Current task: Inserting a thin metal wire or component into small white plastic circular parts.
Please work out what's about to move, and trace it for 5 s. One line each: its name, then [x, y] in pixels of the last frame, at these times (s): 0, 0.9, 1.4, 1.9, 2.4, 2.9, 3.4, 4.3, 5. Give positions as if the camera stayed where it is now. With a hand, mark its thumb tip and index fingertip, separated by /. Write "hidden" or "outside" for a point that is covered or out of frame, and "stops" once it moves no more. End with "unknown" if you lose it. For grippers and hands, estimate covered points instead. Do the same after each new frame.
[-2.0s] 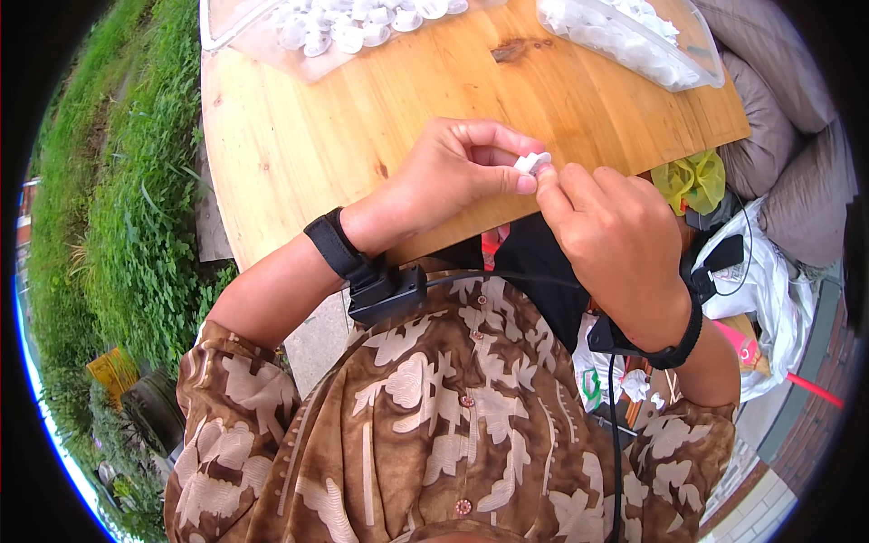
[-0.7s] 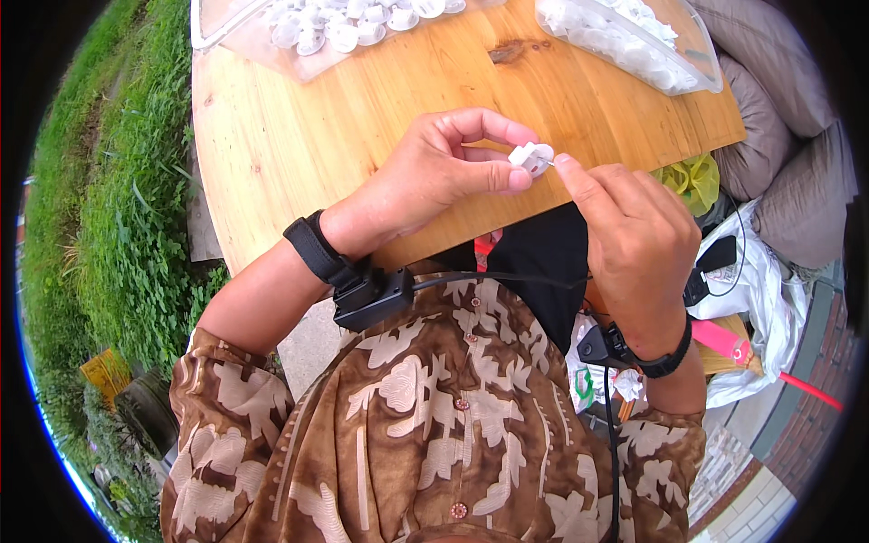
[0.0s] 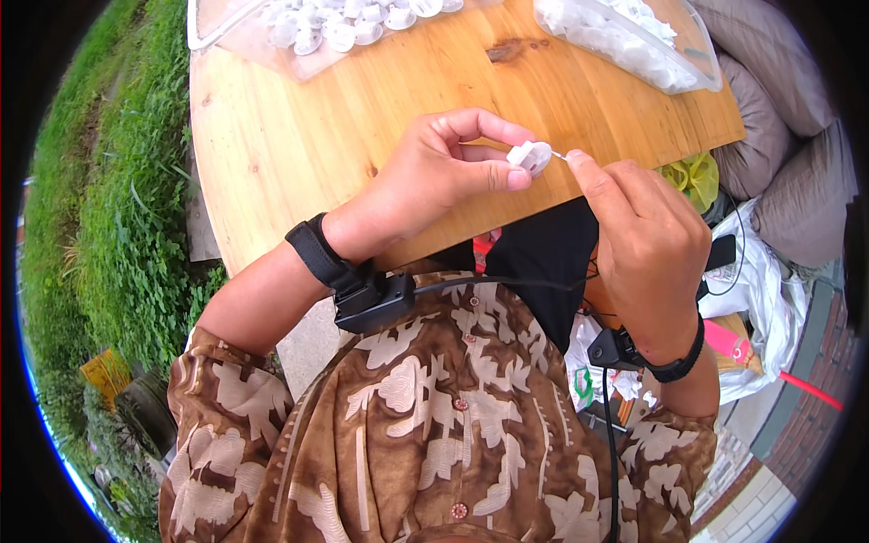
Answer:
thin metal pick tool: [561, 156] [544, 169] [573, 162] [548, 166] [539, 166] [545, 167] [578, 178] [551, 164] [545, 176]
right hand: [600, 198]/[590, 168] [576, 204]/[571, 183] [616, 197]/[595, 160] [590, 205]/[567, 165] [586, 213]/[556, 169] [591, 203]/[566, 166] [604, 199]/[593, 176] [600, 207]/[571, 165] [594, 205]/[564, 167]

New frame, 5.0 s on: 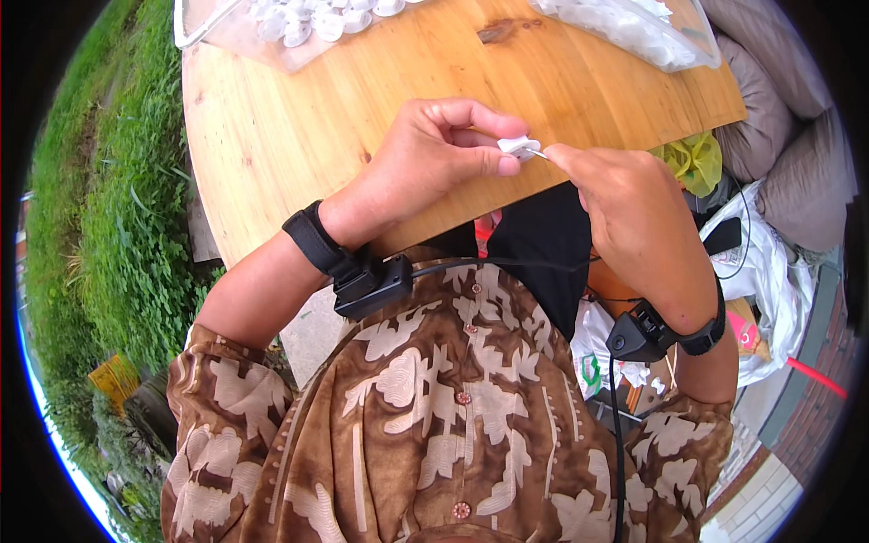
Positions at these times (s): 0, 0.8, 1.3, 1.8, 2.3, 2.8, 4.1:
white plastic circular part: [519, 147] [520, 118] [518, 121] [514, 120] [509, 110] stops
thin metal pick tool: [540, 155] [548, 149] [539, 141] stops
left hand: [510, 163]/[517, 136] [514, 144]/[520, 98] [516, 151]/[524, 104] [515, 151]/[520, 109] [508, 141]/[514, 103] stops
right hand: [593, 183]/[559, 146] [586, 191]/[560, 147] [583, 180]/[554, 135] [578, 181]/[551, 137] [569, 166]/[549, 133] [566, 161]/[545, 127] [565, 169]/[541, 135]

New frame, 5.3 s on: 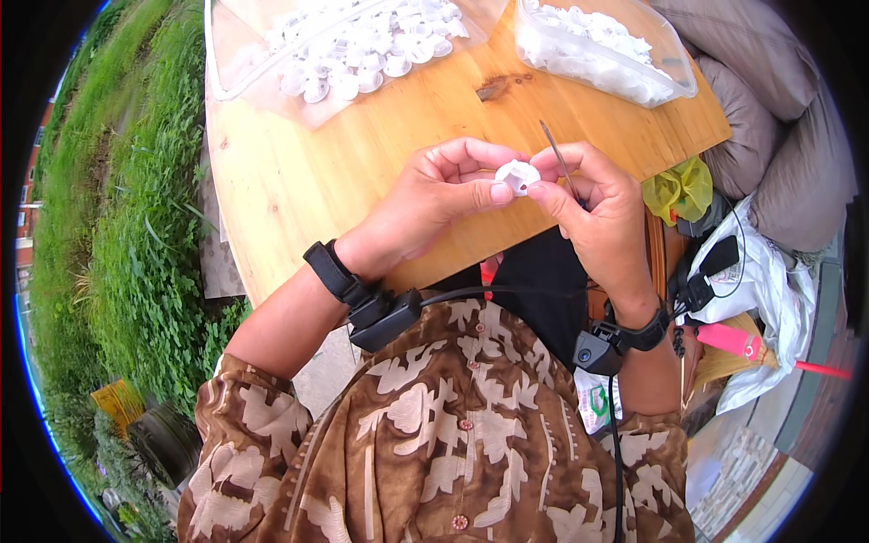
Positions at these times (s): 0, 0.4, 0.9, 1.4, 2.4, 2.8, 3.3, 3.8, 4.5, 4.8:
white plastic circular part: [517, 176] [514, 166] [517, 170] [517, 179] outside hidden hidden hidden hidden hidden
thin metal pick tool: [562, 166] [566, 169] [532, 175] [531, 184] outside outside [647, 30] [588, 68] [564, 120] [580, 152]
white plastic circular part: hidden hidden hidden hidden hidden hidden hidden [559, 104] [508, 152] [511, 157]
left hand: [505, 192]/[516, 163] [495, 177]/[506, 149] [504, 182]/[510, 157] [508, 190]/[514, 169] [498, 166]/[511, 126] [492, 179]/[510, 145] [467, 165]/[500, 150] [495, 168]/[500, 130] [501, 174]/[501, 142] [502, 179]/[499, 120]
right hand: [535, 190]/[537, 172] [576, 195]/[560, 160] [582, 209]/[550, 173] [580, 213]/[555, 188] outside [640, 52]/[631, 35] [640, 50]/[636, 46] [576, 92]/[565, 88] [526, 144]/[522, 138] [534, 155]/[539, 149]

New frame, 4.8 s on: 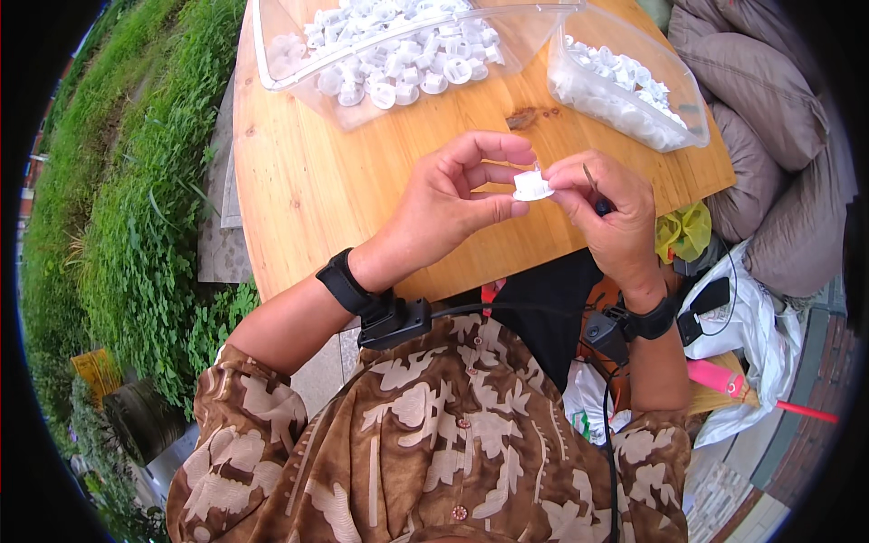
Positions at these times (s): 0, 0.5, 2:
thin metal pick tool: [595, 189] [591, 175] [589, 170]
left hand: [523, 205]/[526, 151] [522, 212]/[530, 179] [530, 216]/[533, 190]

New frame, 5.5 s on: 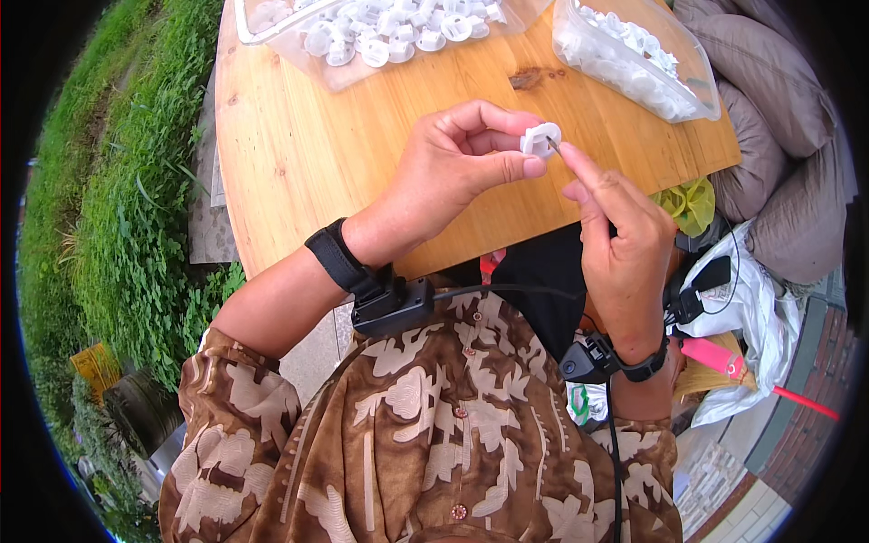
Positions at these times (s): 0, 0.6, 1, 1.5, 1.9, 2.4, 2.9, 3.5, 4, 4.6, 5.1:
thin metal pick tool: [555, 145] [570, 149] [555, 142] [547, 152] [582, 141] [556, 141] [567, 145] [552, 150] [560, 148] [548, 157] [565, 156]
left hand: [535, 166]/[536, 131] [528, 163]/[529, 134] [534, 160]/[532, 132] [531, 169]/[529, 144] [526, 145]/[529, 124] [528, 151]/[530, 123] [526, 149]/[526, 119] [531, 155]/[532, 127] [533, 159]/[534, 127] [539, 169]/[531, 136] [536, 167]/[531, 134]
right hand: [591, 199]/[570, 147] [625, 199]/[589, 156] [611, 197]/[577, 146] [604, 194]/[568, 154] [618, 187]/[593, 145] [598, 191]/[573, 144] [606, 194]/[583, 150] [598, 194]/[572, 145] [610, 194]/[580, 147] [598, 209]/[563, 158] [619, 204]/[588, 156]

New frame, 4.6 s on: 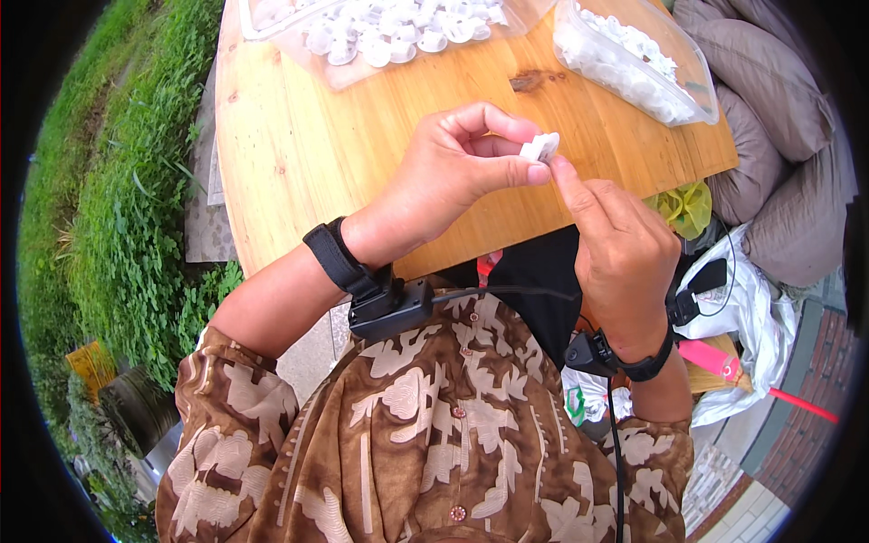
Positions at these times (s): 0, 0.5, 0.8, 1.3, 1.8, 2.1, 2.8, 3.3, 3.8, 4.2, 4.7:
thin metal pick tool: [547, 160] [565, 159] [558, 162] [560, 164] [556, 167] [561, 161] [560, 165] [549, 165] [570, 161] [560, 163] [550, 168]
right hand: [596, 212]/[563, 162] [617, 207]/[587, 160] [608, 205]/[583, 163] [603, 204]/[583, 163] [608, 207]/[581, 168] [612, 204]/[586, 162] [611, 209]/[584, 168] [587, 203]/[582, 181] [626, 208]/[596, 166] [607, 209]/[589, 171] [595, 208]/[578, 175]

